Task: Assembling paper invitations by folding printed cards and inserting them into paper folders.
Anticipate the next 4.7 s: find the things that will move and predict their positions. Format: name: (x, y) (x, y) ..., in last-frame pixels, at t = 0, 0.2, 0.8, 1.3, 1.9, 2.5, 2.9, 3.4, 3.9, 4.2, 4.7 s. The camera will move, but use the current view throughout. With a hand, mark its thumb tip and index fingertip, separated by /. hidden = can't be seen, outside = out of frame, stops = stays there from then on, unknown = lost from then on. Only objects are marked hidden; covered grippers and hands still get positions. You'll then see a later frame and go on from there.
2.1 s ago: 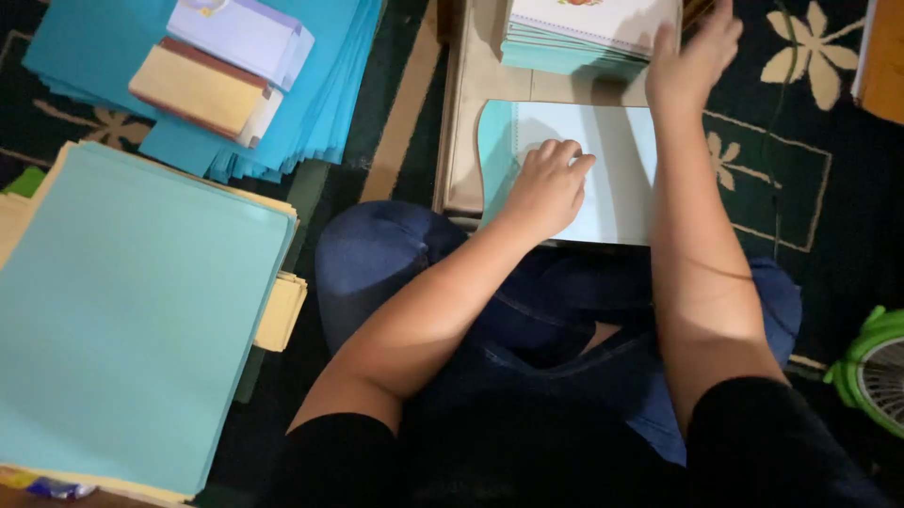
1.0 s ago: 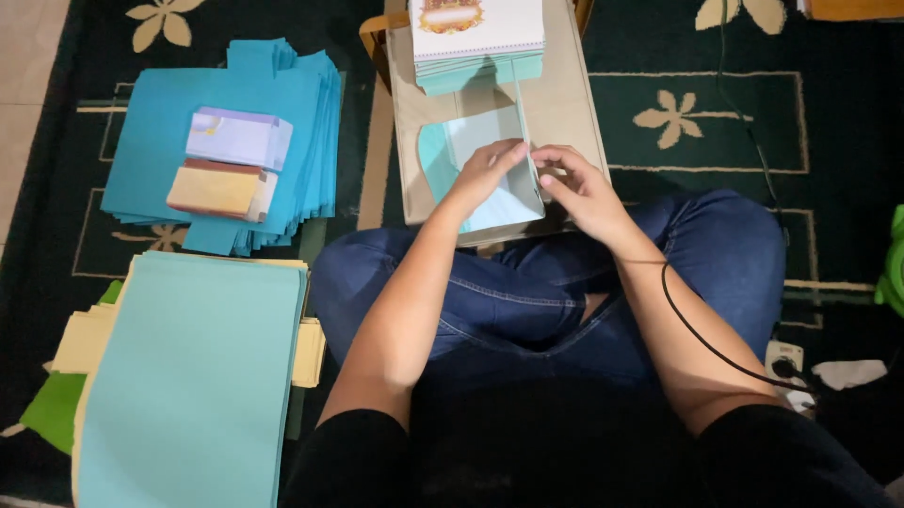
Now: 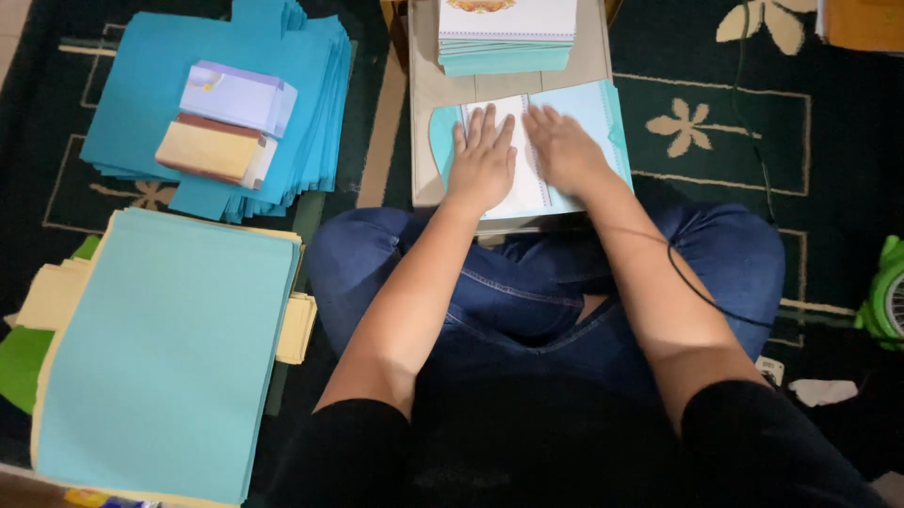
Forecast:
teal and white invitation card: (497, 158) (498, 157) (469, 171) (513, 146) (494, 162) (493, 166) (508, 161) (505, 161) (500, 162) (490, 164) (489, 167)
left hand: (514, 152)/(512, 120) (512, 146)/(509, 116) (514, 208)/(531, 144) (470, 129)/(457, 111) (517, 159)/(520, 114) (513, 164)/(504, 125) (511, 165)/(536, 158) (507, 158)/(532, 129) (507, 158)/(515, 163) (505, 148)/(508, 154) (501, 154)/(502, 124)
right hand: (537, 149)/(522, 116) (540, 152)/(524, 119) (606, 130)/(609, 104) (555, 166)/(557, 134) (539, 200)/(534, 163) (541, 197)/(526, 160) (576, 160)/(561, 153) (571, 171)/(574, 149) (557, 168)/(545, 166) (562, 159)/(559, 148) (513, 152)/(502, 121)

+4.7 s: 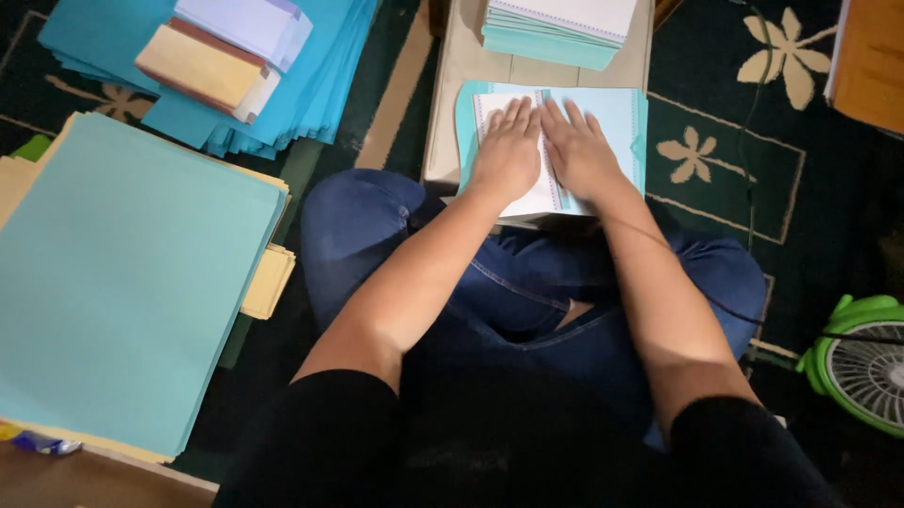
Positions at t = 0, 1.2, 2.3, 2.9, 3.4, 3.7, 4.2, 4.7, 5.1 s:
teal and white invitation card: (514, 154) (595, 120) outside stops
teal and white invitation card: hidden hidden (558, 138) (558, 142) (576, 133) (568, 131) (526, 139) stops
stack of unfolded light blue invitation sheets: (600, 130) (600, 130) (600, 130) (525, 131) (535, 136) (612, 127) stops
left hand: (531, 143)/(538, 112) (533, 117)/(542, 111) (575, 178)/(585, 134) (593, 130)/(580, 122) (605, 119)/(589, 117) (551, 140)/(554, 148) (535, 143)/(534, 108) (530, 139)/(530, 106) (521, 137)/(525, 100)
right hand: (545, 143)/(540, 109) (614, 141)/(636, 106) (649, 132)/(673, 122) (594, 165)/(593, 140) (618, 154)/(613, 130) (607, 165)/(609, 139) (562, 158)/(558, 124) (544, 180)/(560, 146) (555, 173)/(587, 149)

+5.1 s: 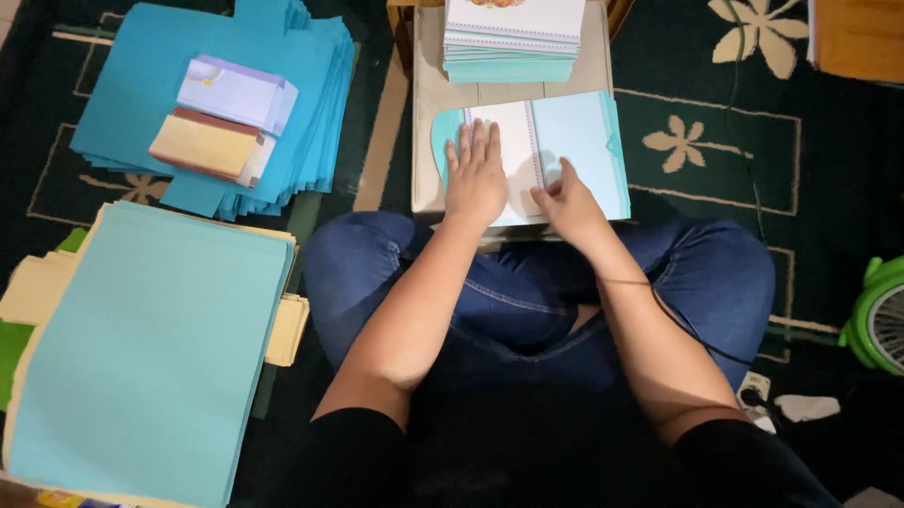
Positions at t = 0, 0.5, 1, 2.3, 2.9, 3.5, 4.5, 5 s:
teal and white invitation card: (501, 164) (503, 160) (504, 157) (516, 140) (496, 164) (499, 163) (518, 163) (514, 163)
left hand: (495, 161)/(494, 126) (493, 168)/(491, 123) (488, 171)/(494, 124) (470, 142)/(450, 110) (519, 166)/(516, 131) (501, 167)/(507, 137) (527, 167)/(546, 176) (512, 172)/(541, 142)
right hand: (532, 190)/(561, 160) (539, 182)/(569, 154) (545, 170)/(540, 176) (560, 163)/(564, 144) (531, 195)/(518, 172) (544, 212)/(531, 175) (572, 180)/(574, 160) (557, 189)/(554, 171)

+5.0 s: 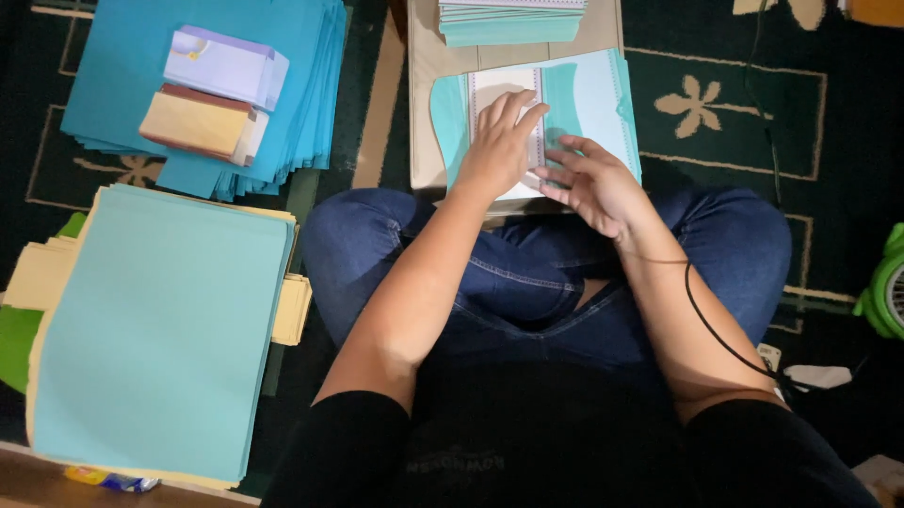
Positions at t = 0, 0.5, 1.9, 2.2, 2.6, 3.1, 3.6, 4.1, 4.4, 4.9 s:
teal and white invitation card: (517, 133) (517, 129) (509, 136) (507, 140) (548, 123) (512, 2) outside stops
stack of unfolded light blue invitation sheets: (593, 110) (593, 110) (593, 110) (593, 110) (593, 110) (593, 110) (593, 110) (534, 121) (560, 113) (580, 93)
left hand: (515, 142)/(545, 109) (511, 143)/(551, 132) (543, 146)/(530, 97) (534, 214)/(543, 146) (509, 124)/(521, 122) (452, 94)/(439, 65) (557, 182)/(547, 104) (559, 193)/(560, 136) (514, 117)/(471, 79) (471, 80)/(399, 42)
right hand: (563, 159)/(560, 141) (560, 157)/(558, 157) (541, 168)/(546, 125) (587, 127)/(574, 105) (598, 127)/(616, 82) outside unknown

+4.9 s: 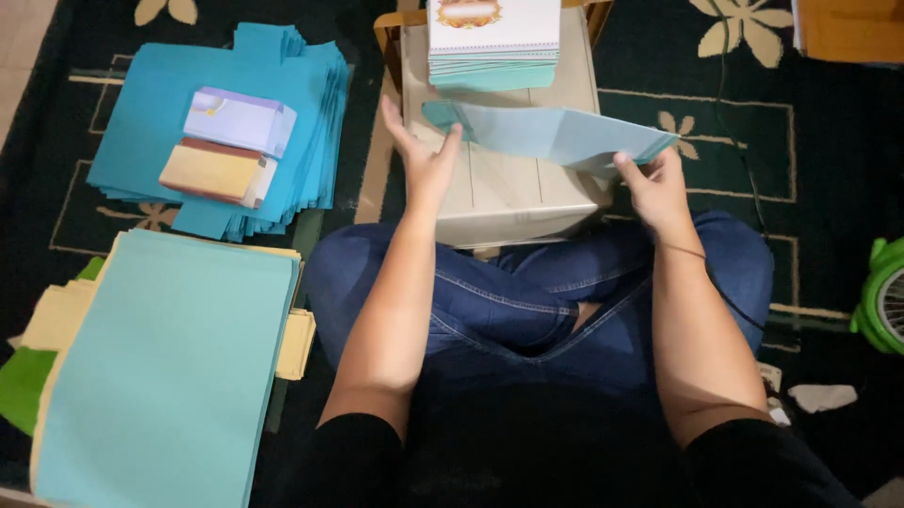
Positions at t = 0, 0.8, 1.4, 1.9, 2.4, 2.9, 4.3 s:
teal and white invitation card: hidden hidden (525, 157) (539, 140) (510, 163) stops
stack of unfolded light blue invitation sheets: (548, 134) (542, 149) (491, 163) (495, 161) (550, 146) stops
left hand: (459, 127)/(394, 98) (467, 157)/(446, 131) (535, 138)/(547, 153) (529, 153)/(534, 150) (495, 157)/(492, 111) (509, 160)/(507, 131) (494, 167)/(479, 119)
right hand: (615, 156)/(620, 139) (617, 159)/(629, 143) (558, 184)/(550, 146) (604, 153)/(607, 116) (544, 195)/(534, 167) (534, 166)/(538, 134) (550, 174)/(553, 153)

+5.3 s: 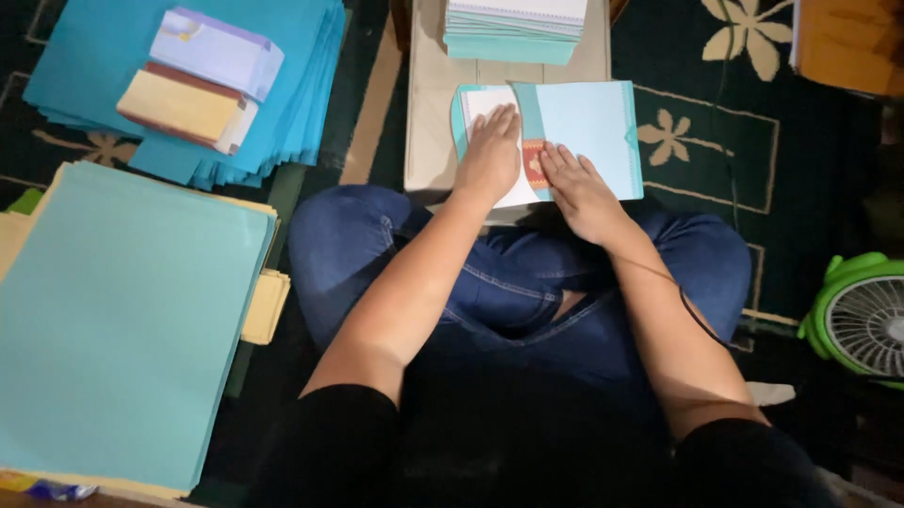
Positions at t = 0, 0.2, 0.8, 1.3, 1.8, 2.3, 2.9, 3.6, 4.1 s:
teal and white invitation card: (506, 145) (506, 149) (517, 144) (501, 150) (500, 151) (497, 139) (542, 37) outside outside
stack of unfolded light blue invitation sheets: (571, 133) (571, 133) (571, 133) (571, 133) (571, 133) (571, 133) (571, 133) (571, 133) (523, 146)
left hand: (512, 147)/(517, 119) (520, 149)/(533, 139) (507, 148)/(532, 140) (511, 143)/(514, 114) (511, 146)/(510, 116) (504, 192)/(507, 185) (451, 93)/(428, 56) (555, 186)/(558, 141) (558, 161)/(558, 149)
right hand: (556, 188)/(543, 154) (590, 150)/(581, 130) (585, 147)/(580, 132) (533, 167)/(523, 138) (527, 173)/(530, 133) (586, 147)/(565, 126) (595, 42)/(608, 19) (619, 68)/(644, 37) (623, 146)/(618, 122)

